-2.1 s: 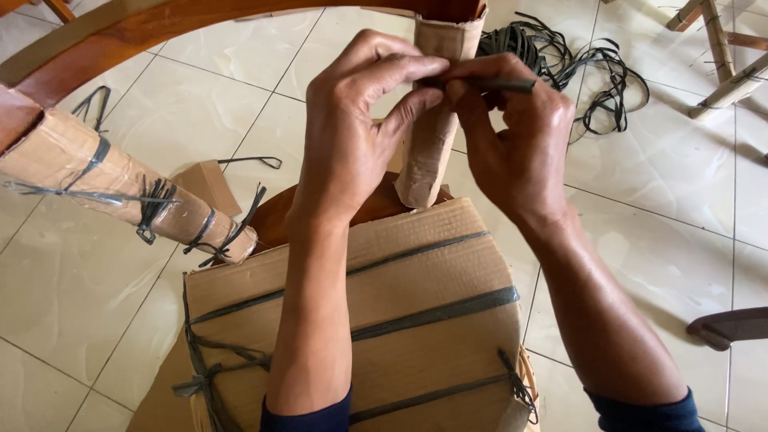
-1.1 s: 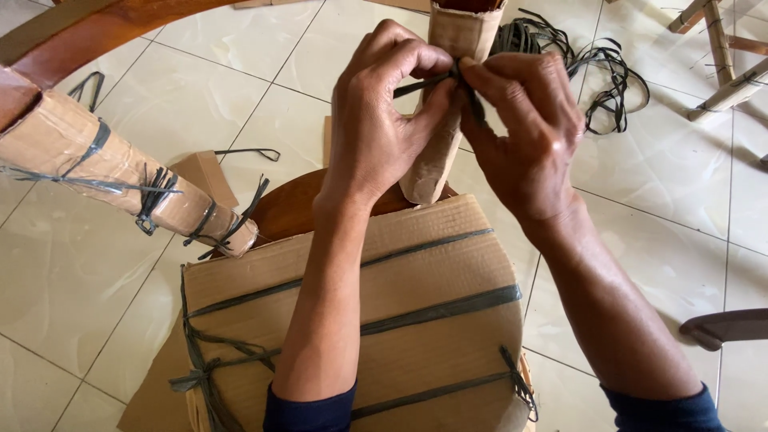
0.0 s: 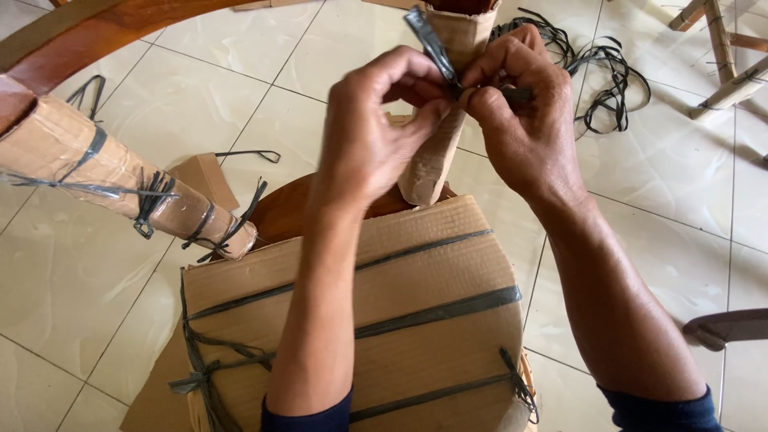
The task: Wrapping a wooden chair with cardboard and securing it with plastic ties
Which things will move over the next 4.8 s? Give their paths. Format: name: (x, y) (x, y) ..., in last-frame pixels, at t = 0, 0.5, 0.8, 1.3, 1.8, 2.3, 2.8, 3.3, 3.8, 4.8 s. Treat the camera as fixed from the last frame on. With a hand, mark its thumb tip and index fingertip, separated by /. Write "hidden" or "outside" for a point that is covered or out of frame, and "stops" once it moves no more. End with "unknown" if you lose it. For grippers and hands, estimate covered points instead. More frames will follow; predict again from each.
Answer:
black plastic tie strip: (456, 84) (454, 81) (455, 74) (462, 68) (466, 89) hidden hidden hidden hidden hidden
black plastic tie strip: hidden hidden hidden hidden hidden hidden hidden outside (322, 415) (445, 273)
left hand: (453, 105)/(449, 90) (442, 97)/(432, 92) (456, 98)/(446, 87) (452, 102)/(441, 98) (437, 103)/(425, 110) (489, 89)/(460, 68) outside outside outside (468, 252)/(462, 241)
right hand: (479, 103)/(471, 99) (466, 104)/(466, 103) (470, 91)/(463, 96) (460, 67)/(480, 78) (508, 66)/(505, 88) (401, 270)/(396, 242) unknown

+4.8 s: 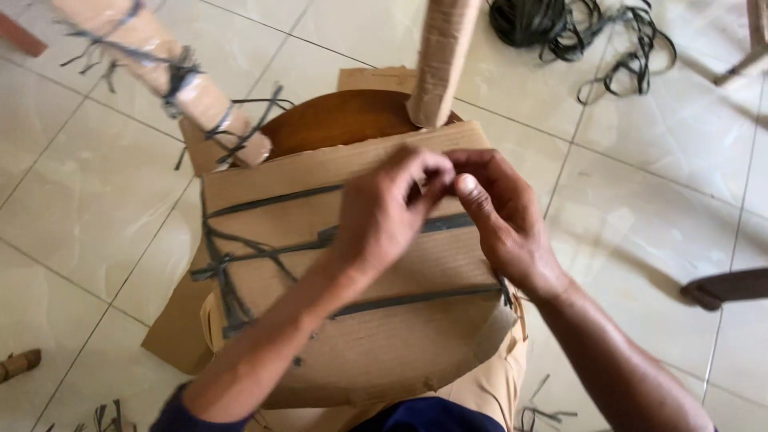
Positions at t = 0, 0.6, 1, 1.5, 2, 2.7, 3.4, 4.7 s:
black plastic tie strip: (426, 192) (501, 121) (519, 96) (493, 52) (493, 63) (467, 96) (477, 65) (476, 55)
left hand: (448, 179)/(443, 167) (457, 121)/(458, 121) (434, 25)/outside (417, 45)/(408, 51) (432, 94)/(419, 105) (448, 54)/(452, 55) (461, 61)/(466, 75) (395, 20)/(411, 40)
right hand: (455, 176)/(439, 152) (536, 123)/(521, 131) (493, 38)/(482, 38) (517, 57)/(504, 53) (493, 80)/(491, 75) (473, 98)/(461, 96) (492, 72)/(487, 67) (530, 49)/(516, 57)

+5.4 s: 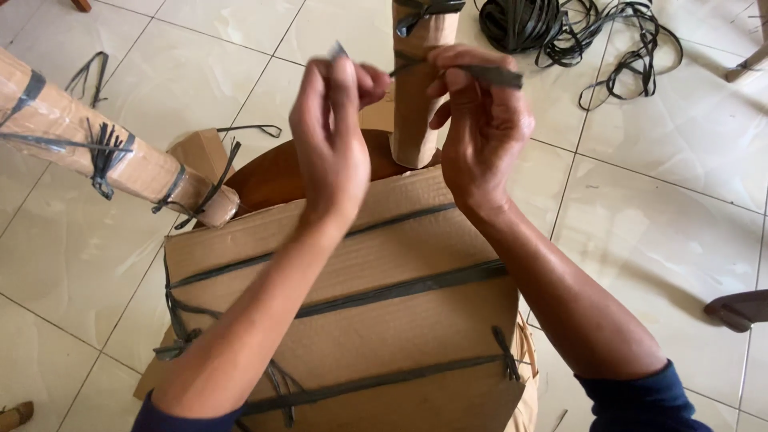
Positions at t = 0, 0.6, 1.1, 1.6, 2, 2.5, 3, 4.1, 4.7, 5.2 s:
black plastic tie strip: (432, 64) (455, 63) (441, 66) (429, 83) (427, 83) (437, 78) (420, 68) (447, 74) hidden hidden
left hand: (352, 70)/(374, 81) (475, 78)/(463, 24) (428, 80)/(422, 67) (425, 88)/(417, 82) (418, 81)/(412, 81) (441, 102)/(420, 89) (424, 99)/(413, 96) (213, 316)/(197, 297) (183, 393)/(183, 365) (76, 397)/(138, 341)
right hand: (450, 73)/(449, 59) (454, 77)/(445, 75) (439, 59)/(451, 54) (433, 80)/(434, 72) (435, 87)/(432, 81) (456, 85)/(445, 79) (424, 79)/(444, 78) (421, 229)/(432, 226) (484, 188)/(509, 161) unknown

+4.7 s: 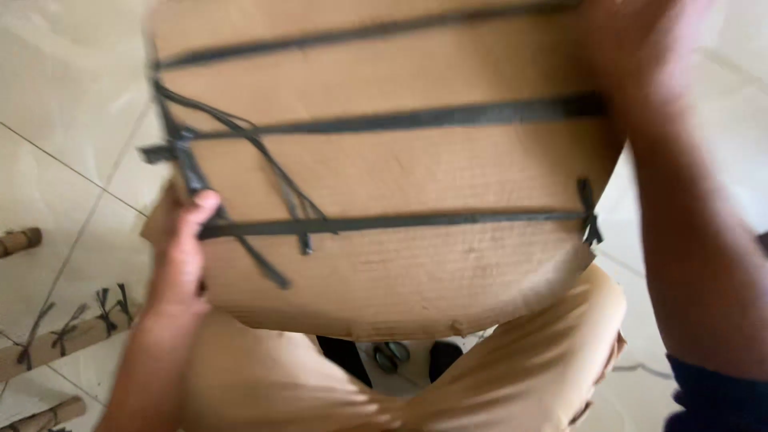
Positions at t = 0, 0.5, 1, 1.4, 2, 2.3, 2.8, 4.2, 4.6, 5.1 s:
wooden chair wrapped in cardboard: (390, 126) (373, 133) (437, 171) (448, 192) (398, 137) stops
black plastic tie strip: hidden hidden (316, 275) (316, 275) (203, 241) outside outside outside outside outside
left hand: (213, 204)/(210, 182) (98, 167)/(159, 143) (239, 161)/(239, 128) (283, 221)/(305, 223) (226, 221)/(219, 222) (113, 201)/(80, 175) (214, 335)/(222, 314) (161, 293)/(165, 286) (37, 241)/(41, 231) outside

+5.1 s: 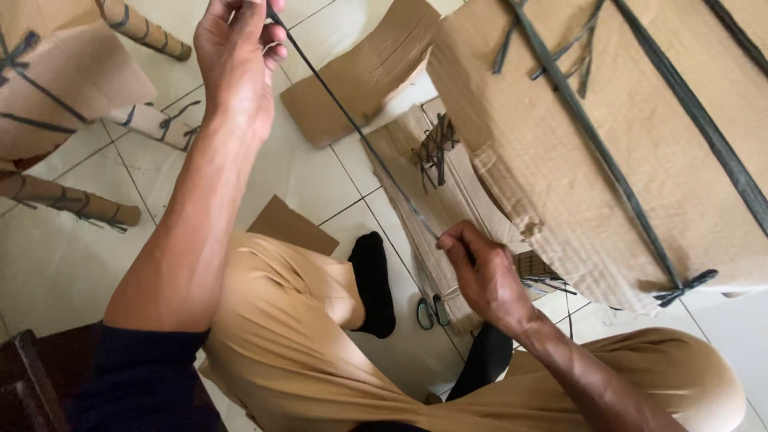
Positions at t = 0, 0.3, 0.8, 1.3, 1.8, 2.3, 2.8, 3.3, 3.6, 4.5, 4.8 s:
black plastic tie strip: (342, 110) (285, 52) (311, 96) (349, 125) (343, 39) (323, 22) outside outside outside (519, 163) (561, 159)
scissors with black and teal handles: (428, 302) (428, 302) (429, 290) (430, 291) (415, 281) (415, 282) (405, 278) (413, 253) (424, 265) (450, 284) (450, 284)
left hand: outside (252, 11)/(257, 18) (320, 39)/(323, 29) (390, 30)/(384, 16) outside (327, 1)/(324, 2) outside outside outside (507, 203)/(496, 188) (570, 175)/(555, 146)
right hand: (445, 245)/(442, 250) (434, 249)/(441, 253) (426, 318)/(437, 316) (428, 308)/(433, 300) (426, 305)/(429, 290) (427, 304)/(431, 290) (407, 303)/(411, 290) (407, 273)/(416, 259) (428, 283)/(434, 270) (513, 175)/(519, 174) (551, 171)/(561, 167)

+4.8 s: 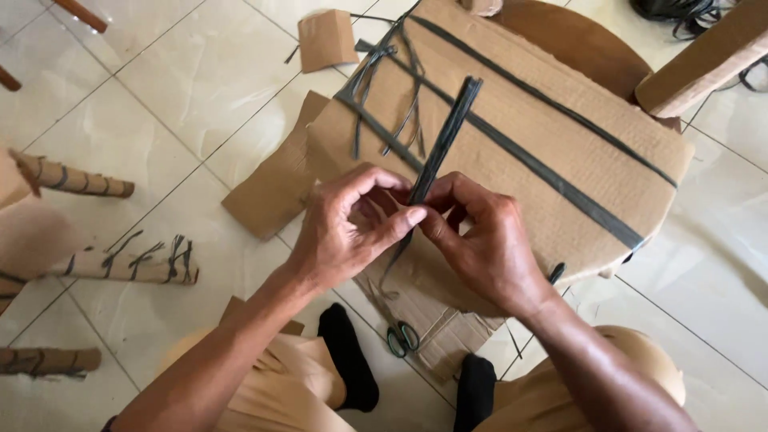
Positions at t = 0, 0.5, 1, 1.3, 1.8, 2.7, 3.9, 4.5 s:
black plastic tie strip: (418, 199) (435, 187) (438, 205) (432, 207) (432, 201) (433, 204) (719, 357) (763, 101)
thin split-off plastic tie strip: hidden hidden hidden hidden hidden hidden (242, 201) (446, 102)
left hand: (420, 211)/(408, 192) (427, 203)/(421, 199) (430, 219)/(423, 214) (426, 219)/(421, 211) (423, 212)/(422, 207) (428, 212)/(427, 212) (236, 183)/(239, 158) (398, 141)/(398, 144)
right hand: (413, 210)/(421, 205) (436, 195)/(441, 192) (430, 208)/(441, 200) (429, 212)/(440, 207) (432, 212)/(437, 208) (437, 216)/(438, 218) outside (748, 22)/(740, 21)

